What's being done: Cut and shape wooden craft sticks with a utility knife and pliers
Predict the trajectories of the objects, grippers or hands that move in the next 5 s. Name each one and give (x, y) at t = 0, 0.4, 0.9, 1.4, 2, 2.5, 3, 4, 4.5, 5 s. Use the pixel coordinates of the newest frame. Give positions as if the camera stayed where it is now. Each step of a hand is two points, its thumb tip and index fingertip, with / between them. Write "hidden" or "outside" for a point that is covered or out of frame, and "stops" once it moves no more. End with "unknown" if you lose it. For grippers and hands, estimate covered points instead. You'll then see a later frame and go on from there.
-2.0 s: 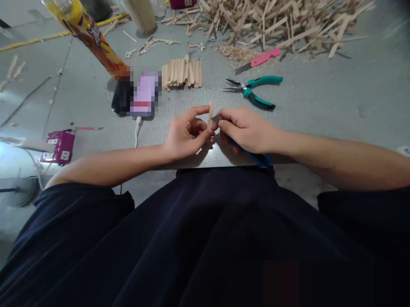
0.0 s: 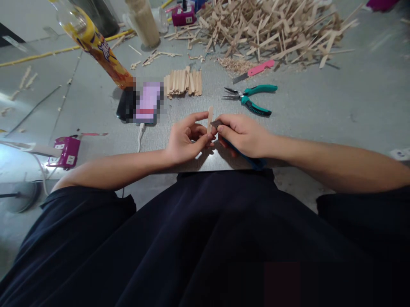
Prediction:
right hand: (215, 131)/(216, 137) (211, 131)/(217, 138) (211, 130)/(218, 137) (214, 132)/(215, 138) (210, 125)/(218, 134) (208, 128)/(219, 136) (213, 133)/(218, 139) (207, 133)/(221, 140) (210, 135)/(220, 140) (213, 133)/(219, 140)

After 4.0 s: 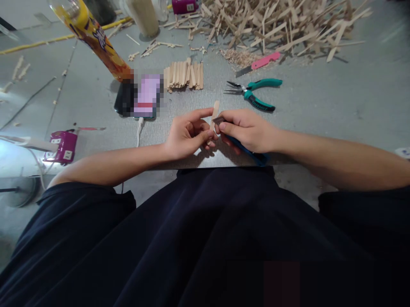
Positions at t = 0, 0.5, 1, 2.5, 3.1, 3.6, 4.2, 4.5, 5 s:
blue and black utility knife: (241, 145) (241, 146) (241, 144) (242, 144) (243, 150) (244, 157) (244, 152) (241, 144) (242, 142)
right hand: (208, 128)/(222, 136) (211, 130)/(221, 136) (215, 129)/(220, 135) (213, 124)/(219, 130) (220, 129)/(223, 136) (218, 133)/(221, 140) (218, 131)/(222, 137) (213, 126)/(220, 134) (204, 123)/(217, 132)

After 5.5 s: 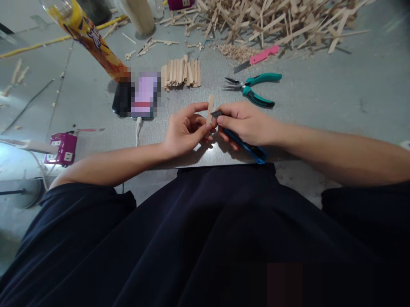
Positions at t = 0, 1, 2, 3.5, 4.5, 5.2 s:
wooden craft stick: (210, 110) (212, 113) (218, 118) (209, 111) (212, 117) (212, 117)
blue and black utility knife: (238, 139) (241, 140) (238, 133) (239, 143) (242, 155) (244, 153)
left hand: (215, 127)/(211, 108) (215, 132)/(215, 109) (209, 139)/(216, 112) (220, 127)/(202, 125) (220, 133)/(204, 134) (222, 137)/(204, 134)
right hand: (207, 122)/(218, 129) (211, 124)/(218, 132) (203, 131)/(222, 124) (209, 121)/(218, 131) (211, 129)/(221, 136) (215, 129)/(219, 137)

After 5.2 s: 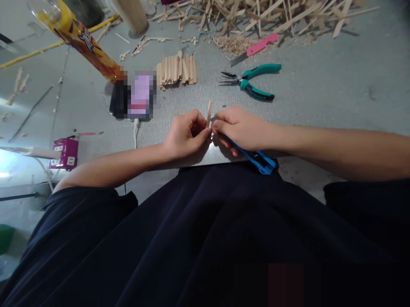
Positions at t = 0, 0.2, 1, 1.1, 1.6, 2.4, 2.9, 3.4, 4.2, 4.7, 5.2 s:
blue and black utility knife: (243, 149) (244, 144) (237, 139) (237, 139) (242, 143) (243, 146) (245, 152) (243, 141) (243, 144) stops
left hand: (220, 135)/(202, 132) (220, 133)/(200, 128) (216, 129)/(203, 117) (216, 132)/(207, 108) (218, 131)/(210, 100) (215, 132)/(211, 102) (213, 131)/(211, 103) (213, 129)/(210, 96) (213, 129)/(212, 98) unknown
right hand: (213, 126)/(216, 134) (211, 123)/(215, 131) (207, 120)/(215, 129) (209, 122)/(214, 131) (213, 124)/(217, 132) (212, 125)/(219, 134) (214, 126)/(223, 133) (212, 122)/(217, 130) (210, 122)/(216, 132) (212, 124)/(216, 132) (212, 126)/(218, 134)

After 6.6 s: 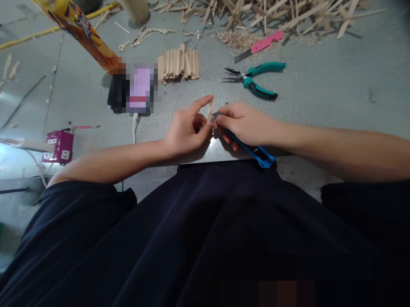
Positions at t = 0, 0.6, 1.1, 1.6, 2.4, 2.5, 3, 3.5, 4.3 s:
blue and black utility knife: (243, 142) (245, 147) (249, 144) (249, 140) (246, 134) (244, 133) (242, 136) (243, 137) (242, 130)
left hand: (217, 126)/(215, 98) (213, 129)/(217, 100) (214, 129)/(212, 97) (214, 131)/(215, 94) (214, 121)/(210, 89) (214, 120)/(211, 88) (213, 121)/(207, 88) (214, 124)/(213, 91) (213, 120)/(210, 91)
right hand: (209, 121)/(218, 127) (217, 123)/(218, 132) (205, 121)/(219, 131) (205, 123)/(220, 127) (204, 113)/(217, 124) (204, 112)/(217, 124) (204, 114)/(219, 126) (203, 111)/(219, 124) (208, 103)/(220, 115)

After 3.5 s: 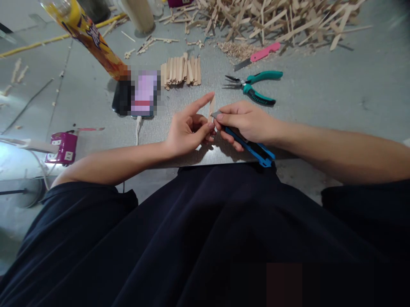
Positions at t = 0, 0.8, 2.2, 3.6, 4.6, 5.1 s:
blue and black utility knife: (243, 141) (242, 134) (247, 142) (241, 118) (242, 125) (242, 123)
left hand: (215, 128)/(214, 97) (214, 124)/(211, 97) (216, 133)/(218, 107) (212, 129)/(204, 90) (220, 131)/(214, 98) (221, 127)/(215, 113)
right hand: (205, 115)/(220, 127) (209, 108)/(221, 119) (216, 127)/(220, 132) (209, 123)/(227, 112) (207, 117)/(226, 118) (209, 109)/(223, 112)

